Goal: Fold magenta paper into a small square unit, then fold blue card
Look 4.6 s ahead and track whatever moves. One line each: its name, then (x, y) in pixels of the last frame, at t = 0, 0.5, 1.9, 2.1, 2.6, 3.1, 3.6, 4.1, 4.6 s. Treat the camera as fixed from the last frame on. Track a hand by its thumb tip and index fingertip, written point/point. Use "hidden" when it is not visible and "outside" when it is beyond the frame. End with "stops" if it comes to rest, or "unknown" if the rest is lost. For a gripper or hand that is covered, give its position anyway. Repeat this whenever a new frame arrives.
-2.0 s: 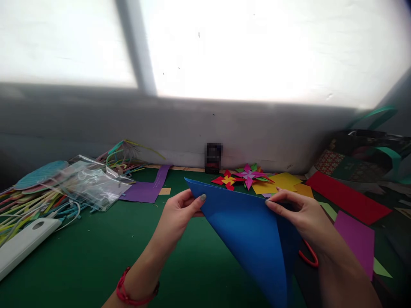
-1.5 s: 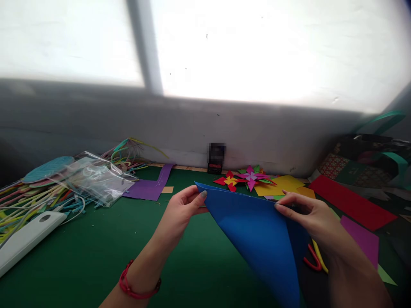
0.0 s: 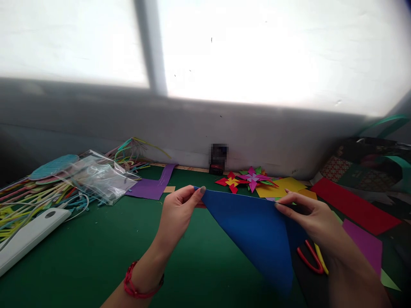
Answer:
left hand: (205, 189)/(208, 197) (206, 190)/(211, 192) (206, 190)/(210, 194) (204, 188)/(209, 196) (203, 187)/(210, 196) (201, 187)/(206, 199) (197, 185)/(205, 192) (206, 190)/(208, 193) (207, 189)/(208, 192)

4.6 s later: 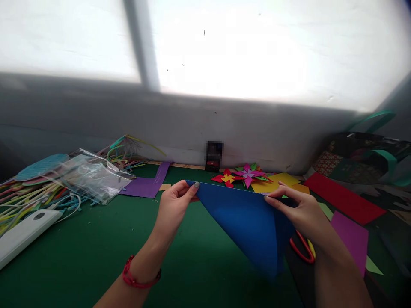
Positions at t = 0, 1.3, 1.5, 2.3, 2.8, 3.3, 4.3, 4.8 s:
blue card sheet: (249, 221) (248, 223) (247, 221) (235, 223) (234, 222) (236, 224) (243, 218) (246, 217)
left hand: (201, 185)/(203, 188) (220, 206)/(206, 221) (222, 206)/(206, 224) (211, 201)/(214, 191) (212, 200)/(214, 191) (213, 201)/(214, 190) (223, 210)/(230, 217) (228, 217)/(235, 226)
right hand: (267, 198)/(269, 201) (269, 197)/(269, 200) (269, 198)/(268, 200) (256, 196)/(251, 194) (255, 195)/(253, 199) (255, 195)/(253, 198) (264, 191)/(262, 193) (269, 189)/(267, 190)

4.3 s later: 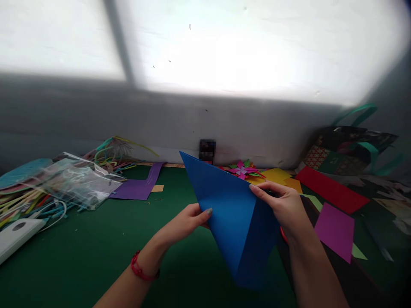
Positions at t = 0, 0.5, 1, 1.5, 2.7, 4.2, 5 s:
blue card sheet: (234, 216) (237, 214) (240, 211) (242, 212) (252, 210) (226, 220) (223, 221)
left hand: (214, 209)/(221, 215) (219, 215)/(227, 224) (225, 219)/(234, 229) (229, 229)/(235, 236) (234, 242)/(232, 255) (203, 202)/(205, 194) (204, 202)/(206, 194)
right hand: (254, 188)/(253, 190) (259, 185)/(258, 186) (262, 183)/(261, 183) (264, 181)/(263, 181) (280, 178)/(280, 177) (248, 189)/(243, 192) (247, 187)/(245, 197)

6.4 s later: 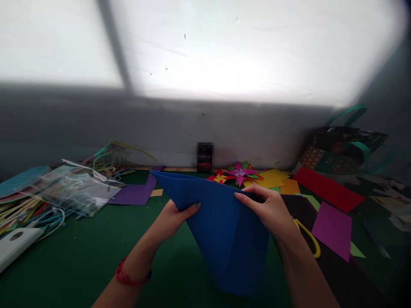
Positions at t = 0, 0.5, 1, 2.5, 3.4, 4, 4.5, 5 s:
blue card sheet: (223, 227) (223, 227) (224, 226) (224, 226) (224, 226) (236, 227) (237, 233) (239, 237)
left hand: (199, 203)/(200, 189) (200, 204)/(201, 192) (200, 205)/(201, 193) (200, 204)/(202, 190) (201, 205)/(203, 193) (192, 193)/(196, 203) (184, 189)/(191, 195) (171, 183)/(181, 194)
right hand: (240, 194)/(239, 196) (239, 192)/(238, 196) (240, 194)/(239, 193) (240, 194)/(239, 193) (240, 193)/(239, 195) (251, 195)/(252, 196) (250, 198)/(250, 200) (251, 198)/(253, 198)

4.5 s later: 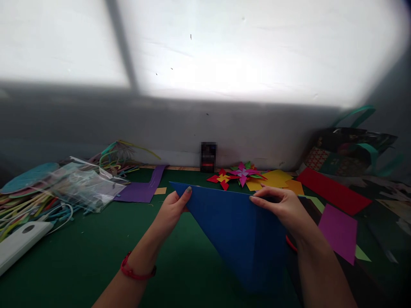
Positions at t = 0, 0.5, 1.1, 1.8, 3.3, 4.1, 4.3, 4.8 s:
blue card sheet: (241, 232) (244, 235) (247, 238) (239, 230) (236, 227) (236, 226) (237, 223) (240, 223)
left hand: (189, 187)/(195, 194) (176, 181)/(186, 193) (178, 181)/(183, 192) (184, 183)/(195, 195) (201, 195)/(205, 197) (215, 215)/(221, 209) (219, 220)/(225, 214) (223, 225)/(230, 218)

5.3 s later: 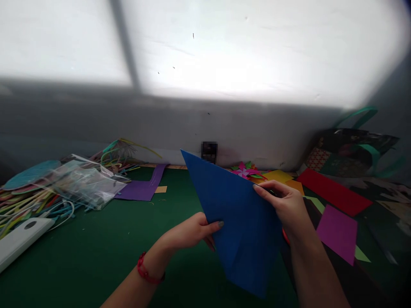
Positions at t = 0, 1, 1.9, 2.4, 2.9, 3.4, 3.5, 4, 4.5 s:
blue card sheet: (239, 220) (229, 280) (221, 277) (223, 280) (224, 284) (225, 283) (225, 284) (233, 279) (246, 269)
left hand: (225, 224)/(229, 236) (216, 221)/(216, 226) (216, 229)/(212, 233) (215, 229)/(212, 233) (216, 230)/(212, 233) (215, 228)/(211, 232) (215, 228)/(211, 232) (218, 229)/(214, 232) (214, 221)/(204, 228)
right hand: (257, 187)/(258, 189) (224, 230)/(224, 231) (223, 233)/(223, 230) (222, 230)/(225, 232) (220, 231)/(223, 230) (220, 230)/(223, 230) (220, 231)/(223, 230) (223, 228)/(225, 231) (232, 223)/(234, 226)

